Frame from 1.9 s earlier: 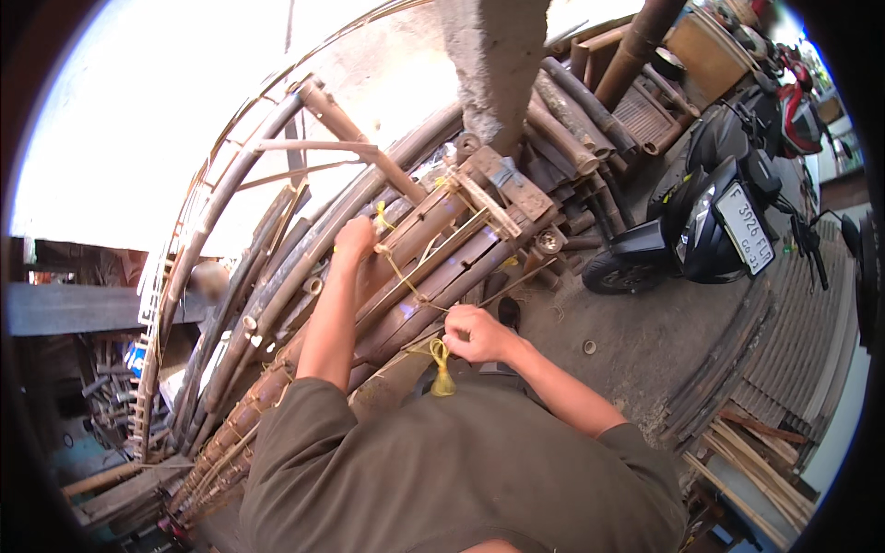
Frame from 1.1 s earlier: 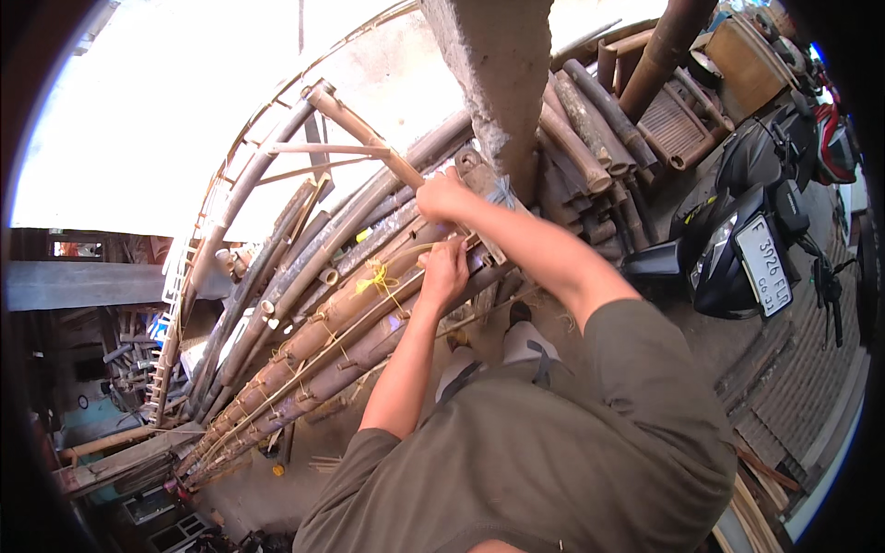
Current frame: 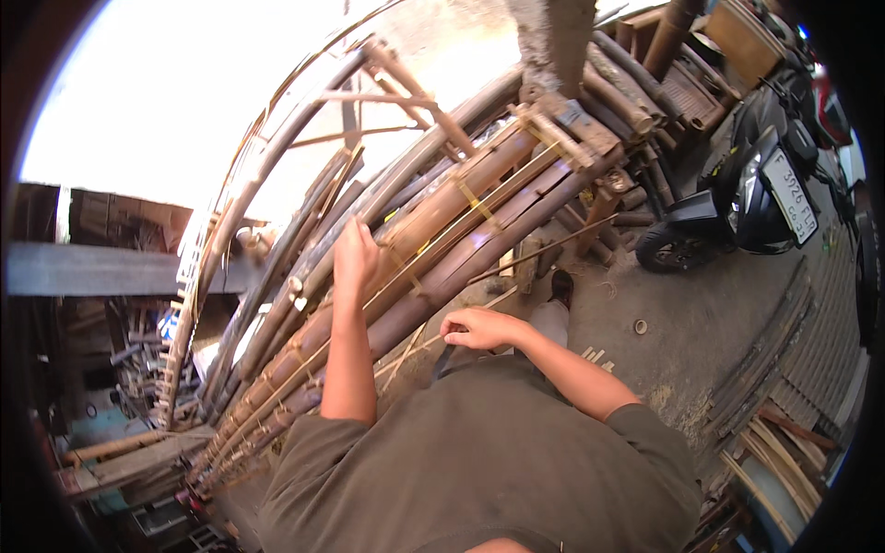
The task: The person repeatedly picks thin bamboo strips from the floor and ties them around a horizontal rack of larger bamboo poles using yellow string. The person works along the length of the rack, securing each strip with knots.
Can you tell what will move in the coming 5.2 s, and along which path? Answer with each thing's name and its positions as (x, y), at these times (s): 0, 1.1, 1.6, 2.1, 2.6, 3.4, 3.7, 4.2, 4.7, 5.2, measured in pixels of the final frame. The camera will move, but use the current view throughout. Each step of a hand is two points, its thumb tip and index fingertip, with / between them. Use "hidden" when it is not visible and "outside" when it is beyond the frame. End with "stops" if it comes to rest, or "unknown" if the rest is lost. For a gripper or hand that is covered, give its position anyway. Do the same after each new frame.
yellow string: hidden hidden (358, 317) (323, 300) (349, 330) (339, 333) (339, 333) (339, 333) hidden hidden
yellow string: hidden hidden hidden hidden hidden (298, 365) (322, 380) (321, 359) hidden hidden
yellow string: hidden hidden hidden hidden hidden hidden hidden hidden (290, 388) (291, 406)
left hand: (373, 226)/(364, 216) (355, 204)/(365, 205) (341, 304)/(341, 295) (351, 319)/(358, 313) (314, 259)/(323, 258) (323, 358)/(326, 352) (311, 359)/(320, 357) (300, 307)/(303, 306) (297, 386)/(293, 379) (285, 392)/(291, 387)
right hand: (450, 329)/(450, 327) (427, 339)/(444, 344) (396, 339)/(386, 341) (296, 314)/(314, 326) (376, 375)/(382, 382) (276, 345)/(293, 332) (308, 415)/(324, 412) (331, 422)/(328, 411) (250, 403)/(253, 408) (272, 423)/(285, 420)

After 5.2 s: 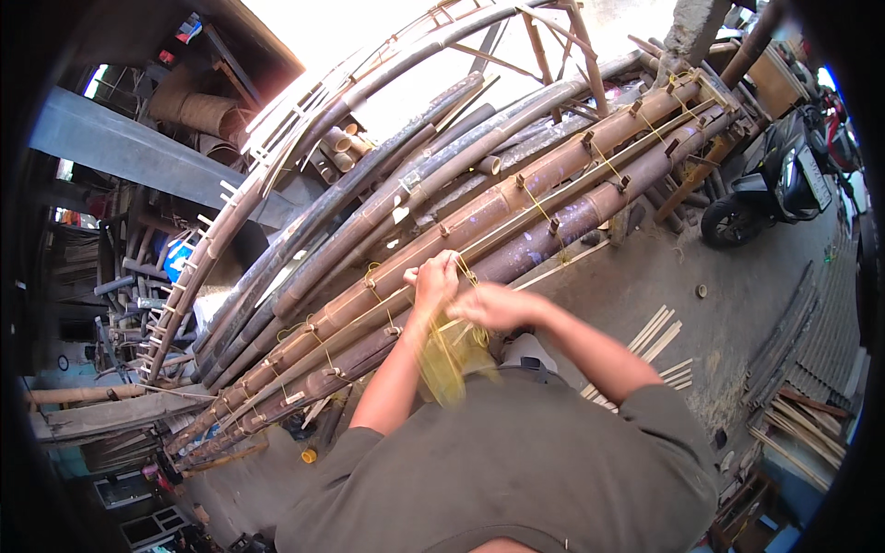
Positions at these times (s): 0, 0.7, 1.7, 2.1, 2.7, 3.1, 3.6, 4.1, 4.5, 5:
yellow string: (466, 276) (469, 248) hidden hidden hidden hidden hidden hidden hidden hidden
yellow string: hidden (390, 309) (380, 311) (372, 315) (372, 315) (372, 315) hidden hidden hidden hidden
yellow string: hidden hidden hidden hidden (297, 337) (343, 350) (345, 321) hidden hidden hidden
yellow string: hidden hidden hidden hidden hidden hidden hidden (221, 371) (244, 393) (289, 374)
left hand: (455, 258)/(455, 257) (396, 218)/(388, 213) (361, 253)/(373, 256) (344, 253)/(344, 244) (330, 334)/(336, 330) (323, 335)/(330, 332) (307, 285)/(312, 280) (295, 371)/(295, 361) (285, 366)/(292, 365) (273, 318)/(278, 313)
right hand: (444, 293)/(454, 296) (440, 335)/(422, 353) (379, 365)/(400, 368) (357, 392)/(357, 381) (293, 314)/(316, 305) (329, 402)/(348, 404) (325, 409)/(327, 400) (240, 383)/(244, 385) (255, 406)/(277, 407) (293, 422)/(304, 420)

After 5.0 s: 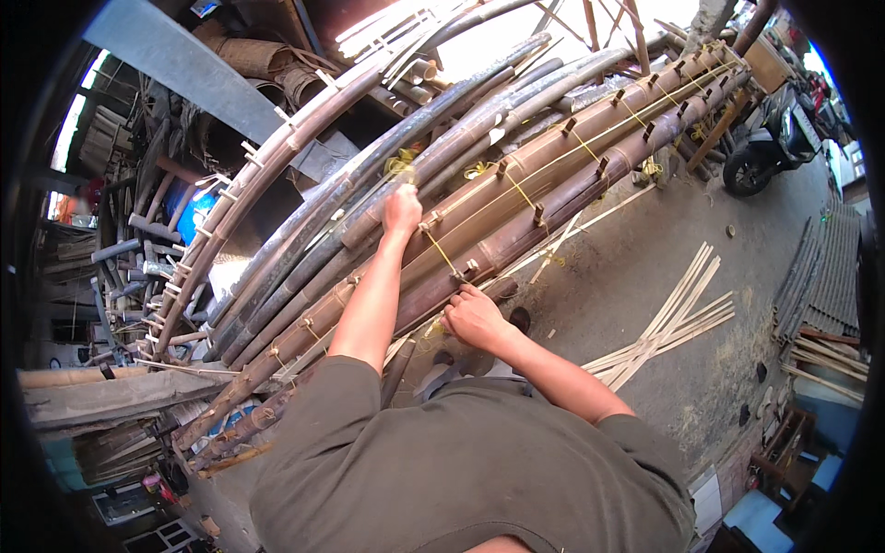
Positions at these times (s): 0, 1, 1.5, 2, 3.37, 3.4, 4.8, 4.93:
yellow string: (441, 253) (457, 244) (457, 244) (457, 244) hidden hidden hidden hidden
yellow string: hidden (320, 293) (317, 277) (390, 331) (344, 322) (344, 322) hidden hidden
yellow string: hidden hidden hidden hidden (278, 313) (307, 332) (341, 324) (341, 324)
left hand: (411, 191)/(413, 189) (375, 295)/(380, 294) (373, 295)/(378, 293) (370, 292)/(377, 292) (328, 333)/(334, 330) (328, 334)/(334, 332) (293, 352)/(306, 350) (297, 354)/(308, 353)
right hand: (442, 323)/(455, 319) (275, 266)/(285, 261) (326, 275)/(343, 293) (402, 385)/(416, 386) (268, 312)/(275, 328) (279, 336)/(287, 346) (252, 342)/(273, 347) (268, 396)/(290, 400)

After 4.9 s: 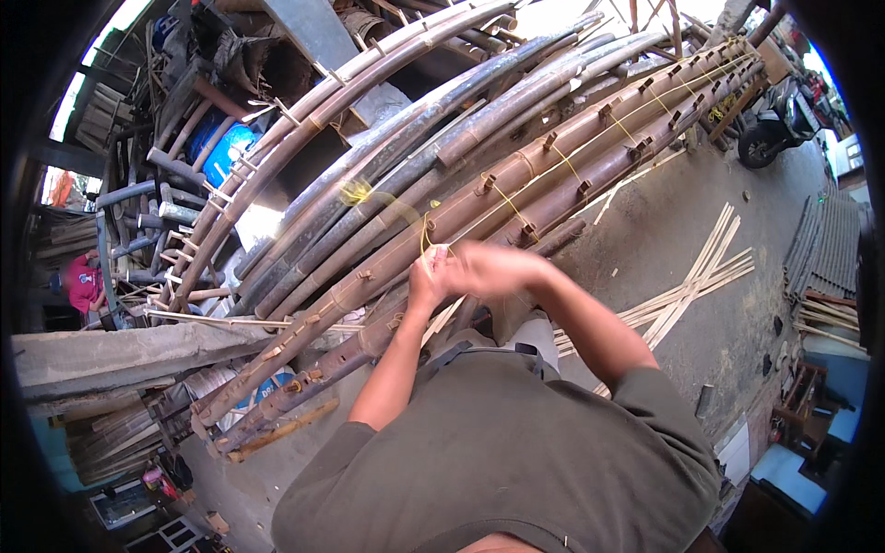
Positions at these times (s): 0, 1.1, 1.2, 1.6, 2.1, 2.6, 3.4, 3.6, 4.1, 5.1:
thin bamboo strip: hidden (692, 315) (692, 315) (690, 310) (682, 301) (709, 290) (799, 114) (769, 87) (694, 80) (746, 61)
left hand: (443, 246)/(449, 249) (660, 206)/(661, 199) (668, 256)/(668, 248) (660, 311)/(658, 299) (674, 303)/(671, 295) (659, 314)/(655, 304) (732, 171)/(726, 167) (693, 138)/(683, 147) (615, 102)/(604, 111) (738, 60)/(733, 60)
right hand: (435, 285)/(459, 292) (641, 294)/(639, 289) (649, 291)/(647, 290) (669, 320)/(670, 324) (657, 330)/(657, 334) (685, 309)/(685, 311) (781, 120)/(775, 117) (745, 92)/(739, 89) (709, 123)/(702, 129) (767, 118)/(764, 121)

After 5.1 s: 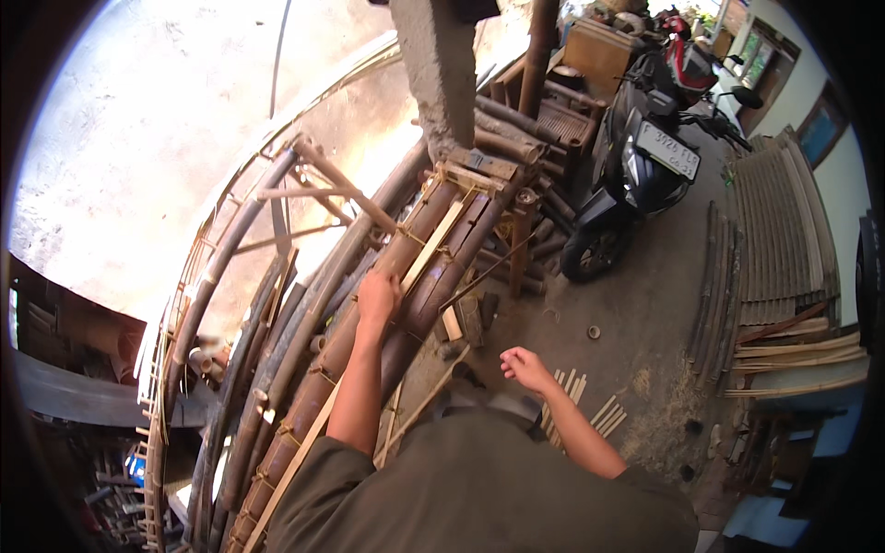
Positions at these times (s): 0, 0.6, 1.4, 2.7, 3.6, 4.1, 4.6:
thin bamboo strip: (366, 339) (385, 294) (386, 300) (426, 240) (444, 224) (342, 383) (340, 383)
yellow string: hidden (462, 176) (462, 176) (439, 203) (464, 183) stops
left hand: (402, 278)/(395, 285) (416, 261)/(415, 261) (424, 250)/(423, 253) (467, 199)/(465, 201) (404, 186)/(400, 193) (380, 328)/(372, 324) (379, 318)/(381, 316)
right hand: (505, 352)/(503, 356) (464, 294)/(461, 301) (377, 225)/(389, 229) (419, 204)/(424, 205) (493, 238)/(501, 242) (423, 314)/(413, 321) (326, 290)/(346, 298)

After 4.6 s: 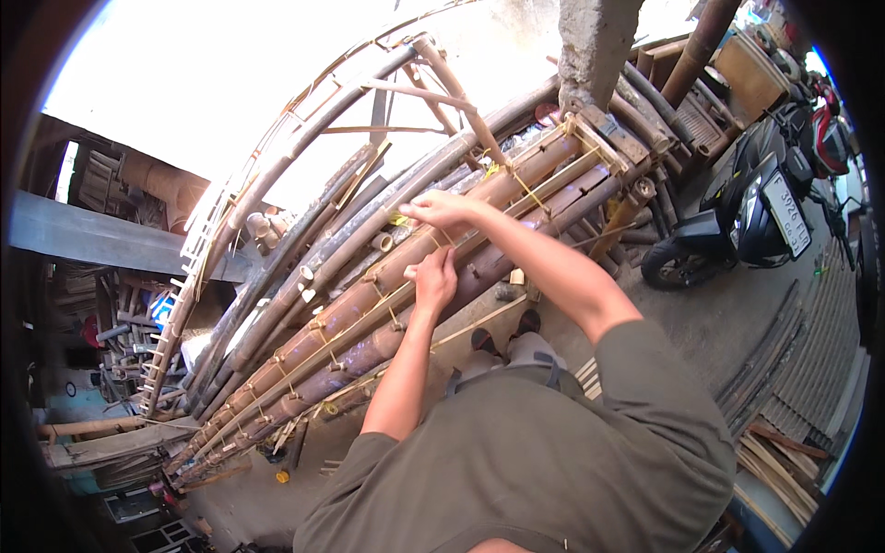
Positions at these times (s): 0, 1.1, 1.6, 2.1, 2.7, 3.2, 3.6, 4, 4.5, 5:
thin bamboo strip: (387, 307) (335, 344) (335, 346) (364, 323) (311, 361) (346, 337) (346, 337) (286, 382) (274, 391) (282, 384)
yellow string: (437, 235) (450, 249) (450, 249) (450, 249) (450, 249) (450, 249) (450, 249) hidden hidden hidden
yellow string: (386, 301) (357, 294) (384, 330) (385, 308) (390, 299) (390, 299) (390, 299) hidden hidden hidden
yellow string: hidden (318, 354) (318, 354) (296, 367) (273, 380) (319, 370) (324, 352) stops
yellow string: hidden hidden hidden hidden hidden hidden hidden (302, 376) (278, 362) (296, 372)
left hand: (451, 252)/(453, 250) (399, 303)/(393, 296) (385, 304)/(388, 301) (360, 243)/(363, 241) (335, 343)/(338, 337) (320, 331)/(328, 331) (311, 292)/(310, 286) (301, 376)/(298, 369) (295, 370)/(303, 367) (268, 315)/(277, 314)
right hand: (406, 210)/(424, 223) (363, 321)/(359, 320) (369, 356)/(391, 360) (398, 376)/(401, 369) (287, 340)/(306, 335) (338, 404)/(355, 406) (343, 405)/(347, 397) (306, 388)/(299, 391) (250, 358)/(264, 364) (308, 419)/(321, 420)

